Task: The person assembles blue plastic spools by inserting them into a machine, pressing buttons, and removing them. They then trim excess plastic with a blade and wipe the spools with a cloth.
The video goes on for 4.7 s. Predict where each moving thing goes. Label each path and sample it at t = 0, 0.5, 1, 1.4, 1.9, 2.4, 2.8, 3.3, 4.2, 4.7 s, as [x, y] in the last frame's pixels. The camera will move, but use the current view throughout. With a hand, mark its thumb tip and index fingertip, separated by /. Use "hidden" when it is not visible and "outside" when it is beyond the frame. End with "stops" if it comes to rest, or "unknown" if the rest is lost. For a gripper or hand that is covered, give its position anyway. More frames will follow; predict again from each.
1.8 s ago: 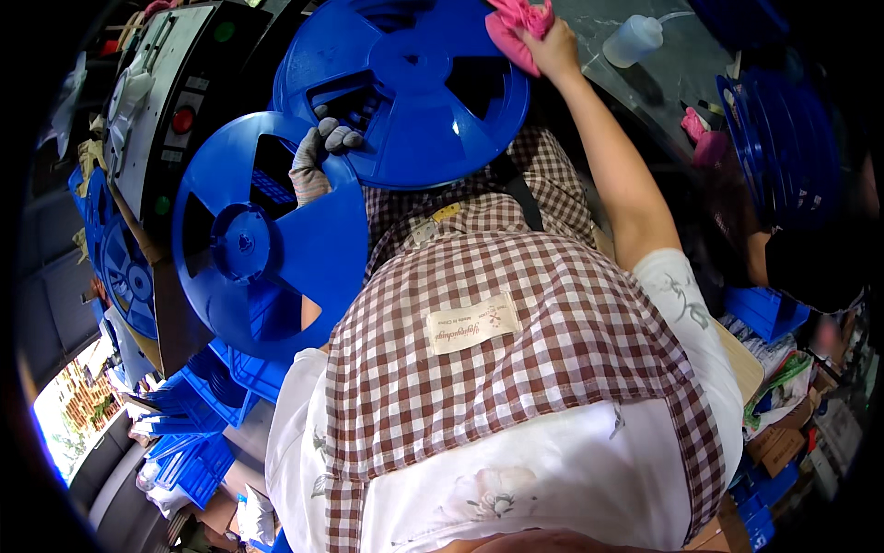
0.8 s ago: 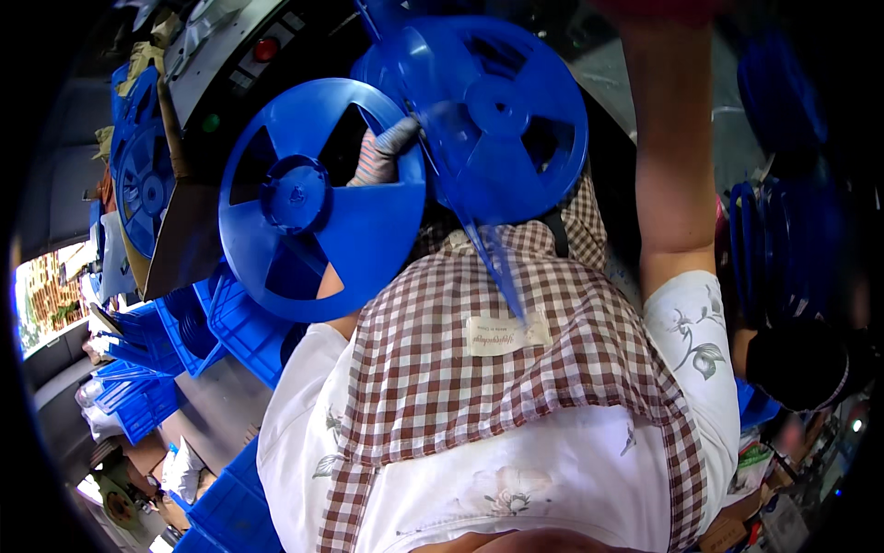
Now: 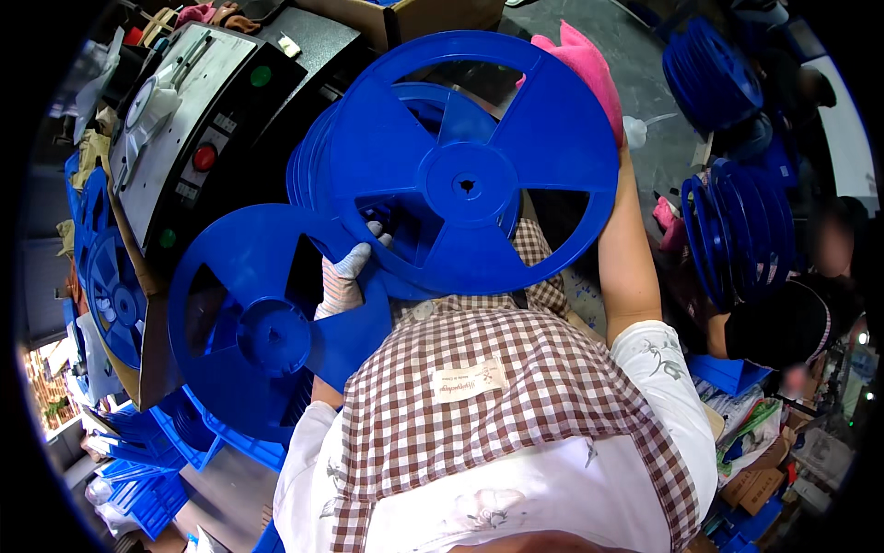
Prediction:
pink cloth: [586, 72] [552, 95] [576, 110] stops
blue spool half with raised hub: [276, 329] [271, 384] [278, 409] [289, 407] [291, 402] [289, 395] [288, 394] stops
flat blue spool disc: [468, 180] [432, 198] [442, 215] [451, 208] [466, 202] [474, 204] [476, 203] [479, 202] [484, 204] [486, 204]
small metal trimming blade: hidden hidden hidden hidden hidden [529, 78] [528, 79] [500, 78] [539, 77] [520, 74]
left hand: [367, 245]/[357, 219] [357, 293]/[341, 266] [368, 317]/[359, 293] [382, 315]/[386, 293] [393, 311]/[385, 286] [397, 308]/[379, 274] [403, 308]/[388, 280] [409, 302]/[405, 287] [406, 301]/[406, 288] [407, 304]/[416, 291]
right hand: [589, 81]/[578, 69] [558, 93]/[564, 94] [574, 37]/[575, 25] [325, 39]/[332, 42] [472, 19]/[479, 33] [522, 69]/[531, 93] [520, 74]/[528, 97] [499, 72]/[511, 99] [538, 75]/[548, 98] [512, 67]/[517, 92]

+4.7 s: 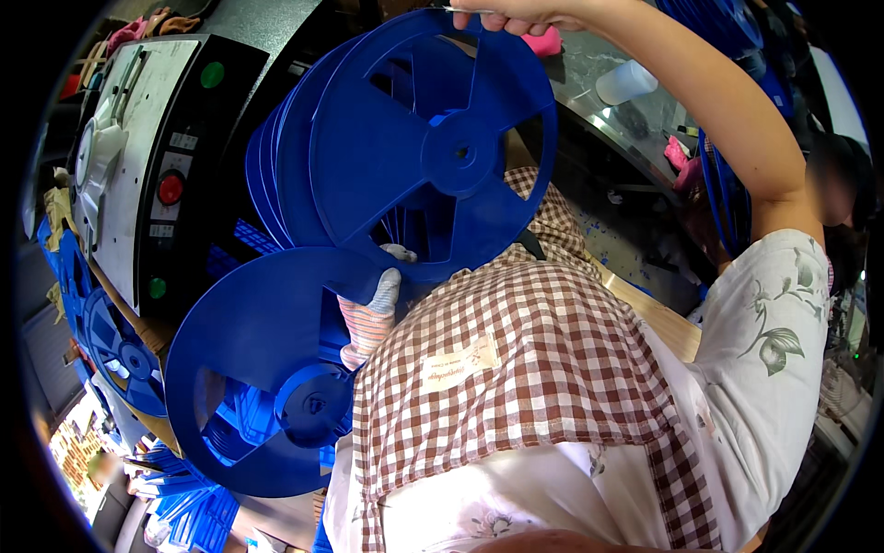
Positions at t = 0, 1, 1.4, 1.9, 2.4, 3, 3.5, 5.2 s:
pink cloth: [543, 41] [543, 41] [543, 41] [543, 41] [532, 40] [526, 40] [542, 22] [457, 67]
blue spool half with raised hub: [298, 387] [297, 388] [297, 385] [296, 374] [297, 385] [284, 386] [276, 371] [273, 364]
flat blue spool disc: [456, 152] [457, 152] [457, 151] [464, 148] [422, 147] [407, 155] [395, 146] [414, 153]
small metal trimming blade: [467, 11] [508, 15] [505, 14] hidden hidden hidden hidden hidden
left hand: [396, 271]/[401, 256] [397, 269]/[398, 258] [397, 269]/[398, 256] [399, 266]/[394, 248] [376, 270]/[367, 250] [347, 271]/[335, 253] [332, 256]/[327, 237] [339, 251]/[331, 230]
right hand: [456, 5]/[468, 30] [499, 8]/[508, 35] [496, 9]/[503, 33] outside [255, 17]/[263, 10] [538, 20]/[541, 40] [560, 23]/[561, 15] [437, 90]/[443, 71]

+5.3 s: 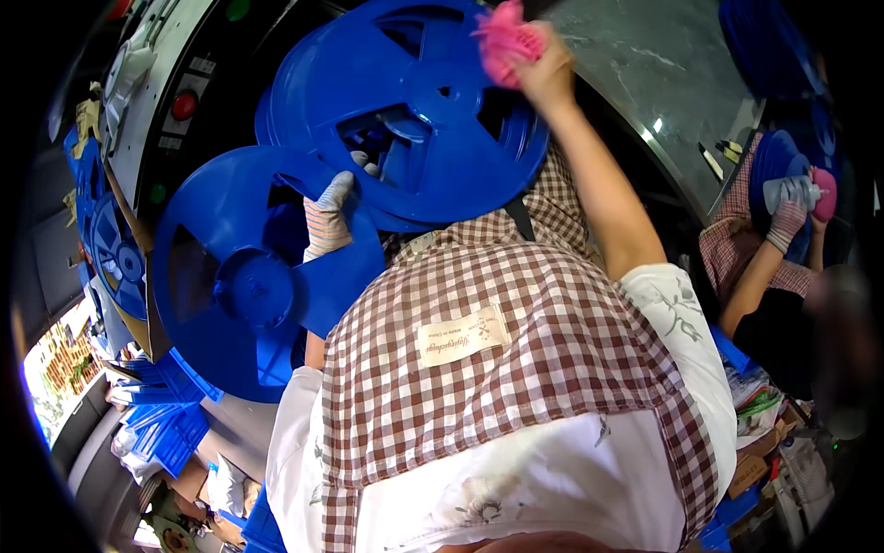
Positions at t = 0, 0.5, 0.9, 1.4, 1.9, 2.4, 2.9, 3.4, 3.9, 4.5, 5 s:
pink cloth: [507, 44] [499, 111] [474, 176] [641, 81] outside [281, 71] [589, 10] outside outside stops
blue spool half with raised hub: [262, 281] [263, 275] [261, 272] [262, 270] [248, 264] [243, 279] [243, 291] [226, 240] [234, 223] [235, 284] [237, 282]
flat blue spool disc: [442, 94] [431, 80] [430, 75] [412, 58] [379, 74] [403, 98] [409, 119] [393, 118] [406, 98] [403, 114] [422, 108]
left hand: [348, 174]/[343, 152] [340, 161]/[346, 146] [338, 155]/[347, 143] [338, 152]/[343, 140] [299, 145]/[304, 133] [328, 161]/[334, 147] [313, 183]/[319, 166] [324, 159]/[331, 146] [316, 149]/[324, 139] [313, 184]/[325, 166] [329, 189]/[342, 183]
right hand: [502, 54]/[517, 35] [494, 124]/[512, 98] [493, 182]/[490, 144] [640, 35]/[607, 9] outside [296, 63]/[293, 24] outside outside outside [583, 11]/[587, 10] outside

